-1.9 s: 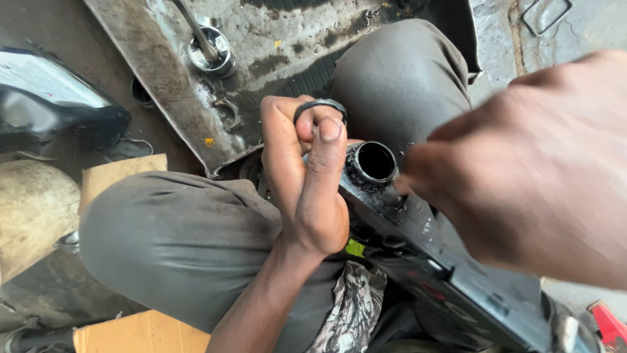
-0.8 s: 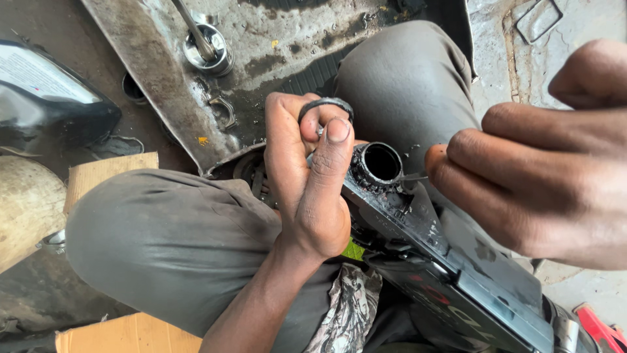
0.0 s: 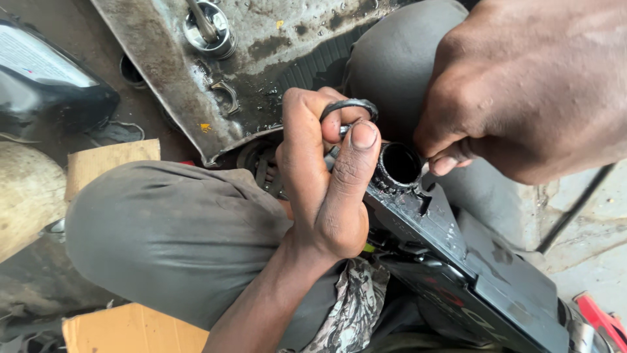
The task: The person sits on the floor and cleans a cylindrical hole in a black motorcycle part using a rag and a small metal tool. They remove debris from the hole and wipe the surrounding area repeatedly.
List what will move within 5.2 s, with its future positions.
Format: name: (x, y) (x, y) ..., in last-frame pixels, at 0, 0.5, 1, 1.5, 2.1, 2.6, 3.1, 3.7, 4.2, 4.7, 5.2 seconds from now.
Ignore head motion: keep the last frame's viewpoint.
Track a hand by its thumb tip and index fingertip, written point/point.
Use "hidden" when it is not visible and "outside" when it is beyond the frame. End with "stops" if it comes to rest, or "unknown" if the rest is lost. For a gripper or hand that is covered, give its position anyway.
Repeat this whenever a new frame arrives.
black plastic engine cover: (460, 267) (473, 278) (473, 301) (476, 295) (465, 297) (471, 290) (459, 293) (453, 288) (459, 286) (466, 292) (472, 289)
black rubber seal ring: (349, 115) (352, 125) (360, 129) (359, 118) (357, 117) (362, 116) (365, 115) (365, 111) (366, 113) (356, 121) (356, 124)
small metal scraper blade: (423, 173) (423, 177) (472, 183) (450, 180) (466, 185) (452, 201) (457, 179) (454, 180) (466, 187) (441, 223) (441, 199)
left hand: (359, 131)/(343, 135) (371, 151)/(341, 146) (383, 156)/(351, 149) (384, 140)/(352, 143) (384, 146)/(356, 139) (389, 139)/(355, 141) (395, 138)/(361, 138) (399, 136)/(364, 133) (398, 140)/(365, 134) (387, 143)/(346, 143) (385, 156)/(340, 142)
right hand: (454, 149)/(447, 166) (468, 157)/(468, 168) (501, 186)/(477, 164) (499, 198)/(496, 173) (514, 207)/(503, 184) (534, 217)/(535, 203) (500, 197)/(512, 178) (526, 193)/(496, 166) (513, 197)/(492, 173) (502, 241)/(460, 188) (513, 234)/(479, 191)

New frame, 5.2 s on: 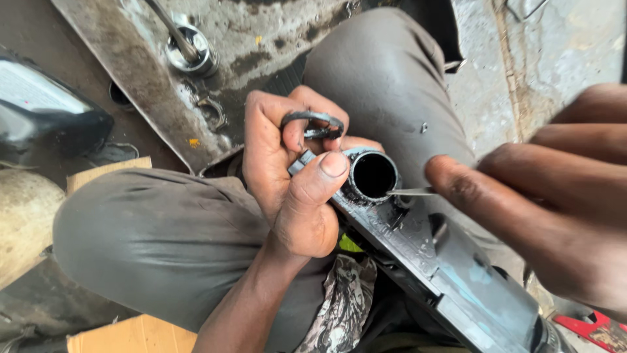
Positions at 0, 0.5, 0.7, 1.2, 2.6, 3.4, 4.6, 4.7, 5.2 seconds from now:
black plastic engine cover: (436, 277) (427, 274) (426, 272) (420, 273) (416, 268) (417, 269) (450, 275) (451, 281) (458, 278)
black rubber seal ring: (312, 126) (309, 120) (312, 115) (313, 115) (309, 109) (310, 111) (308, 117) (310, 119) (314, 115)
small metal scraper blade: (413, 192) (427, 189) (438, 187) (430, 189) (421, 184) (434, 181) (423, 190) (430, 188) (412, 186)
left hand: (340, 154)/(303, 144) (337, 152)/(303, 142) (341, 147)/(311, 141) (339, 146)/(313, 143) (336, 138)/(310, 138) (335, 143)/(309, 140) (336, 146)/(300, 136) stops
right hand: (486, 221)/(447, 181) (459, 210)/(448, 179) (464, 205)/(471, 178) (448, 212)/(449, 171) (451, 216)/(445, 173) (480, 221)/(457, 176) (446, 201)/(456, 174) (449, 195)/(455, 164) (484, 203)/(445, 159)

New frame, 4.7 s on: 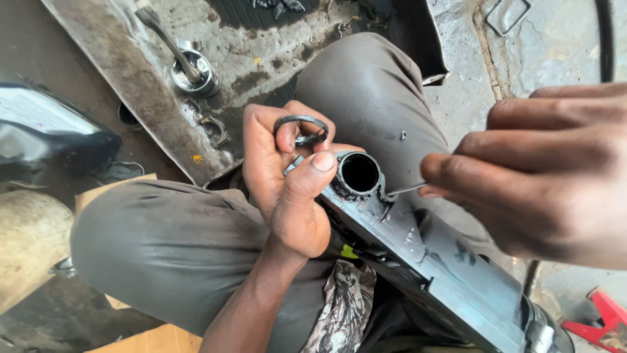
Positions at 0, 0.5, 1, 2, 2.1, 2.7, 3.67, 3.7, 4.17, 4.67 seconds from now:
black rubber seal ring: (301, 130) (304, 126) (307, 126) (308, 125) stops
small metal scraper blade: (409, 189) (396, 189) (403, 188) (405, 183) (406, 183) (410, 182) (410, 182) (410, 182) (398, 191) (411, 180)
left hand: (326, 156)/(292, 145) (328, 154)/(297, 143) (333, 153)/(301, 143) stops
right hand: (427, 195)/(430, 167) (462, 203)/(423, 163) (449, 184)/(424, 169) (447, 190)/(418, 163) (460, 188)/(417, 162) (488, 201)/(430, 162) (487, 198)/(431, 162) (488, 198)/(430, 162) (476, 209)/(423, 168) (466, 185)/(432, 160)

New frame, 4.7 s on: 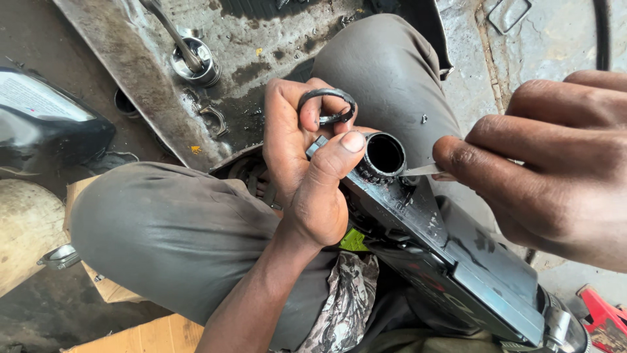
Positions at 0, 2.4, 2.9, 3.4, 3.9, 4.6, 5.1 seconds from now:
black plastic engine cover: (449, 257) hidden hidden hidden (401, 181) (284, 271) (261, 260)
black rubber seal ring: (326, 107) hidden hidden hidden (311, 63) (205, 130) (222, 145)
small metal scraper blade: (422, 171) hidden hidden hidden hidden (375, 125) (349, 164)

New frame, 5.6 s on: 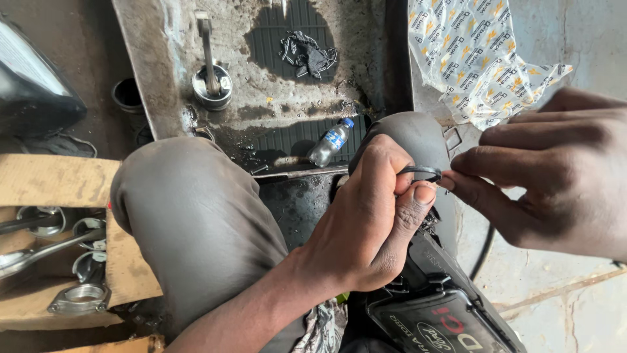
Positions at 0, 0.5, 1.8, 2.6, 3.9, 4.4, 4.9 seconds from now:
black plastic engine cover: (436, 294) (437, 300) (433, 290) (427, 294) (434, 286) (439, 283) (468, 302)
black rubber seal ring: (419, 175) (432, 177) (429, 165) (427, 162) (412, 152) (412, 157) (396, 166)
small metal scraper blade: hidden hidden (448, 215) hidden hidden (461, 232) (438, 222)
left hand: (431, 189)/(403, 183) (438, 191)/(410, 182) (433, 175)/(412, 176) (432, 174)/(411, 175) (425, 165)/(402, 166) (418, 165)/(402, 171) (402, 172)/(387, 173)
right hand: (452, 181)/(468, 180) (446, 189)/(472, 187) (448, 202)/(471, 210) (448, 190)/(469, 191) (446, 211)/(484, 212) (472, 236)/(476, 223) (483, 237)/(477, 229)

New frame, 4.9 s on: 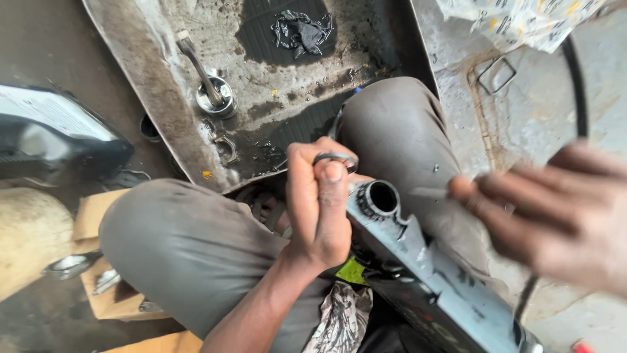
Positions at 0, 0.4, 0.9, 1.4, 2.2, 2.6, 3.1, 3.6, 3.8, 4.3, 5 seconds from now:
black plastic engine cover: (429, 289) (429, 263) (454, 278) (474, 267) (433, 281) (441, 318) (430, 321) (430, 325) stops
black rubber seal ring: (336, 162) (319, 167) (350, 201) (416, 210) (399, 199) (394, 199) (388, 197) (382, 199) (381, 197) (383, 192) (384, 192)
small metal scraper blade: (423, 198) (421, 190) (434, 236) (436, 262) (440, 292) (439, 298) (437, 308) (429, 259) (421, 236) (423, 236) (426, 234)
left hand: (334, 169)/(336, 168) (298, 158)/(315, 176) (332, 167)/(342, 206) (397, 172)/(388, 219) (375, 164)/(376, 215) (369, 169)/(368, 218) (361, 167)/(365, 208) (359, 169)/(357, 210) (363, 163)/(364, 208) (361, 161)/(356, 209) (354, 158)/(361, 202)
right hand: (474, 206)/(466, 198) (474, 210)/(443, 183) (482, 255)/(462, 218) (487, 278)/(469, 232) (480, 299)/(488, 293) (475, 269)/(490, 262) (460, 284)/(465, 283) (449, 256)/(469, 245) (451, 240)/(469, 237) (444, 244)/(461, 226) (444, 240)/(461, 228)

